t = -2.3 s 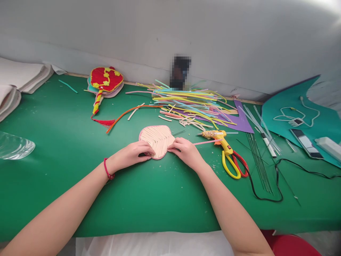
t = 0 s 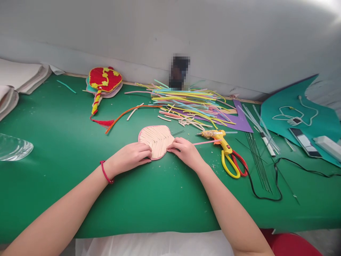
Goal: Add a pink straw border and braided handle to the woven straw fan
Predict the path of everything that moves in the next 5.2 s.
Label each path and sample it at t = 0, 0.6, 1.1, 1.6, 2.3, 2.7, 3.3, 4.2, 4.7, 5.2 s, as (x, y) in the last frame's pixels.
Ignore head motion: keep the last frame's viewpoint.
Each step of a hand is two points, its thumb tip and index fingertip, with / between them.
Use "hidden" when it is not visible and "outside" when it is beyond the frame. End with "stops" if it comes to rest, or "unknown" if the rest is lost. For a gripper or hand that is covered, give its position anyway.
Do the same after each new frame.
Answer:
pink straw border strip: (196, 144) (196, 144) (196, 144) (196, 144) (196, 144) (196, 144) (196, 144) (196, 144) (196, 144) (202, 156)
left hand: (152, 160)/(151, 160) (152, 157)/(151, 159) (152, 156)/(151, 158) (151, 156)/(151, 159) (152, 155)/(152, 155) (152, 155)/(151, 156) (152, 156)/(152, 155) (151, 155)/(154, 157) (152, 155)/(153, 156) (148, 150)/(151, 150)

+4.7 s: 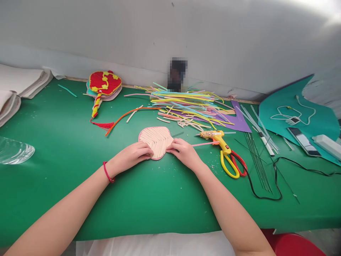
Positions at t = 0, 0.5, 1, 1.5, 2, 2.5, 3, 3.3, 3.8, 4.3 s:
woven straw fan: (156, 142) (160, 139) (161, 136) (161, 136) (162, 136) (162, 136) (162, 136) (162, 136) (162, 139) (162, 139)
pink straw border strip: (195, 145) (201, 157) stops
left hand: (151, 156)/(153, 158) (148, 151)/(151, 151) (166, 155)/(166, 156) (163, 150)/(164, 153) (162, 150)/(162, 151) (162, 150)/(162, 151) (161, 149)/(162, 151) (160, 148)/(162, 151) (155, 138)/(159, 140) (150, 136)/(150, 140)

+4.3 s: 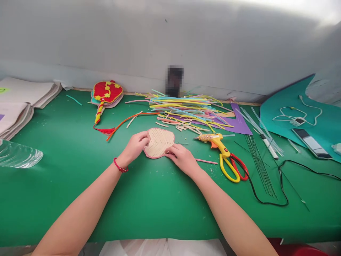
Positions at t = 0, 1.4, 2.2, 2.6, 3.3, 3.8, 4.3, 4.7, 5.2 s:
pink straw border strip: (198, 160) (198, 160) (199, 160) (174, 151) (181, 152) (181, 152) (177, 151) stops
yellow hot glue gun: (216, 141) (216, 141) (216, 141) (216, 141) (220, 138) (218, 133) stops
left hand: (148, 140)/(147, 144) (151, 141)/(151, 140) (157, 141)/(155, 141) (154, 139)/(151, 140) (148, 134)/(145, 137) (147, 144)/(148, 146) (151, 156)/(151, 154) (151, 154)/(151, 154) (151, 152)/(151, 154)
right hand: (167, 154)/(166, 155) (168, 156)/(165, 154) (168, 156)/(165, 154) (175, 149)/(172, 148) (224, 144)/(227, 145) (210, 140)/(214, 139) (175, 153)/(176, 151) (177, 151)/(177, 152) (177, 151)/(178, 153)

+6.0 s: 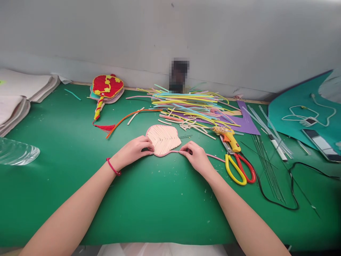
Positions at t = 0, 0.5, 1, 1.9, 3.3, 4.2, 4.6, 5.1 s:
left hand: (153, 152)/(154, 153) (153, 152)/(153, 153) (153, 152)/(153, 153) (153, 152)/(154, 152) (167, 146)/(167, 147) (168, 148)/(167, 147) stops

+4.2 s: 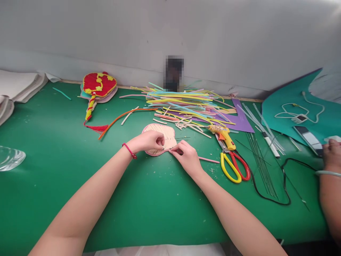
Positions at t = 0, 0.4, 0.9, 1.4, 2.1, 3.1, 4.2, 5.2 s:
pink straw border strip: (172, 149) (172, 149) (172, 149) (170, 150) (169, 150) (168, 150) (179, 157) (193, 153)
left hand: (163, 148)/(162, 148) (165, 148)/(162, 147) (165, 148)/(161, 147) (164, 148)/(162, 147) (164, 148)/(162, 147) (164, 147)/(162, 147) (161, 140)/(162, 137) (154, 138)/(156, 131)
right hand: (171, 150)/(172, 153) (171, 150)/(172, 153) (170, 150)/(171, 153) (168, 151)/(171, 155) (168, 152)/(171, 155) (169, 151)/(169, 153) (182, 148)/(178, 144) (233, 131)/(234, 135)

